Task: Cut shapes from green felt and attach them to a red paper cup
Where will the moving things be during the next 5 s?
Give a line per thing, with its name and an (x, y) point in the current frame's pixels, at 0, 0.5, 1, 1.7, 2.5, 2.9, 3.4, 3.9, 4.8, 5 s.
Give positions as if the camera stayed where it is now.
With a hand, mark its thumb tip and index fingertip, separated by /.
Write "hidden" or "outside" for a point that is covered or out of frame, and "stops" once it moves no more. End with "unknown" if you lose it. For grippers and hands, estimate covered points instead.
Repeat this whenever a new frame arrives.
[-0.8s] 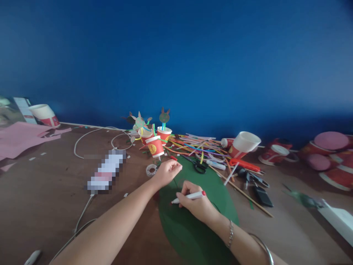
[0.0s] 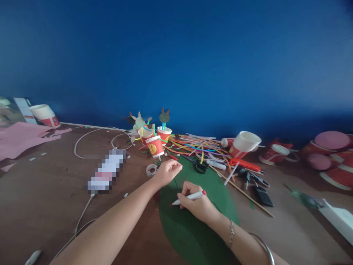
white marker with red end: (190, 197) (190, 197) (189, 198) (190, 199) (197, 191) (197, 192) (191, 199) (190, 200) (223, 175) (218, 176)
right hand: (179, 194)/(184, 200) (179, 194)/(185, 199) (177, 195)/(183, 200) (178, 197)/(184, 201) (187, 188)/(192, 194) (187, 189)/(192, 195) (180, 198)/(185, 202) (179, 199)/(185, 202) (218, 166)/(212, 171) (213, 167)/(208, 171)

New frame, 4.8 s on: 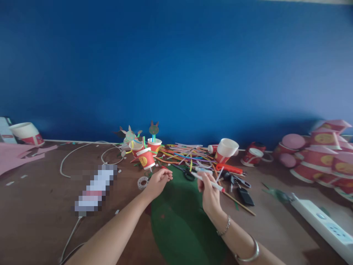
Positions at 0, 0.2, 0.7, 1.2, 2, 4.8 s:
white marker with red end: (208, 181) (204, 183) (205, 183) (199, 188) (193, 197) hidden
red marker cap: (163, 167) (163, 167) (163, 167) (163, 167) (171, 178) hidden
black-handled scissors: (186, 173) (186, 173) (186, 173) (186, 173) (186, 173) (193, 189)
left hand: (169, 176)/(172, 175) (170, 175)/(172, 174) (172, 184)/(179, 180) (175, 191)/(182, 187) (170, 172)/(170, 170) (163, 188)/(164, 180)
right hand: (203, 173)/(198, 179) (199, 174)/(195, 178) (197, 175)/(195, 172) (191, 180)/(190, 182) (188, 191)/(183, 188) (200, 197)/(194, 189)

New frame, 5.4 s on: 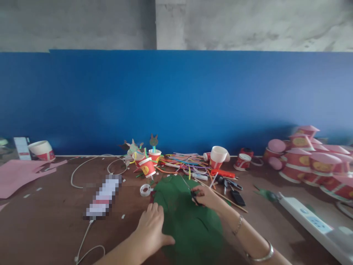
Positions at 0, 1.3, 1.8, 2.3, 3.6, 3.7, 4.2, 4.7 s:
black-handled scissors: (192, 194) (186, 196) (185, 197) (184, 197) (186, 207) (188, 204) (190, 194) (188, 196)
green felt sheet with cut-out edge: (182, 202) (186, 183) (185, 179) (187, 182) (173, 175) (168, 171) (167, 170) (170, 172)
left hand: (170, 242)/(163, 221) (170, 190)/(166, 175) (170, 189)/(166, 175) (173, 191)/(170, 176) (165, 181)/(161, 194) (162, 179)/(159, 192) (161, 179)/(157, 190) (163, 180)/(160, 190)
right hand: (193, 200)/(191, 193) (184, 202)/(183, 201) (183, 202)/(184, 203) (182, 200)/(182, 202) (188, 217)/(188, 215) (188, 215)/(186, 212) (185, 199)/(186, 199) (184, 201)/(186, 201)

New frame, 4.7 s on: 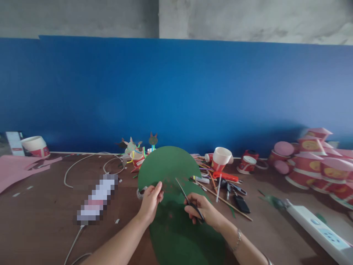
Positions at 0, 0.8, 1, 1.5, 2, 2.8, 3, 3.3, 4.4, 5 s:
black-handled scissors: (189, 201) (189, 202) (188, 202) (188, 201) (188, 201) (196, 194) (196, 194) (195, 193) (195, 199) (193, 199)
left hand: (162, 183)/(158, 193) (161, 183)/(157, 194) (161, 183)/(157, 194) (162, 183)/(157, 194) (164, 184)/(160, 196) (159, 181)/(156, 192) (162, 183)/(159, 194) (161, 183)/(158, 194) (155, 180)/(151, 191) (166, 187)/(166, 185)
right hand: (184, 207)/(186, 206) (184, 208)/(186, 206) (184, 208)/(187, 207) (184, 208)/(186, 206) (182, 206)/(185, 205) (193, 199)/(193, 200) (191, 199)/(191, 199) (191, 197)/(192, 199) (190, 201)/(193, 210) (190, 204)/(194, 211)

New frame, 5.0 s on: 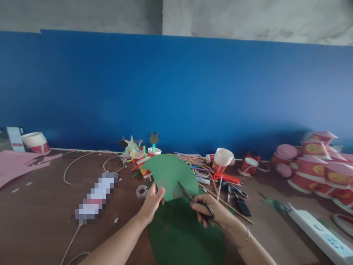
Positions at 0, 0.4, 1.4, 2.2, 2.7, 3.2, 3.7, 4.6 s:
black-handled scissors: (194, 200) (191, 205) (191, 204) (191, 207) (191, 208) (191, 210) (192, 212) (194, 213)
green felt sheet with cut-out edge: (175, 176) (177, 177) (183, 181) (185, 187) (186, 192) (185, 196) (185, 199) (183, 203)
left hand: (166, 187)/(166, 185) (174, 196)/(171, 201) (173, 195)/(173, 185) (174, 200)/(174, 186) (169, 198)/(170, 185) unknown
right hand: (190, 205)/(194, 212) (187, 210)/(188, 213) (188, 210)/(190, 213) (188, 215)/(189, 214) (190, 217)/(190, 216) (189, 219)/(189, 217) (190, 223)/(188, 219) (192, 224)/(191, 220)

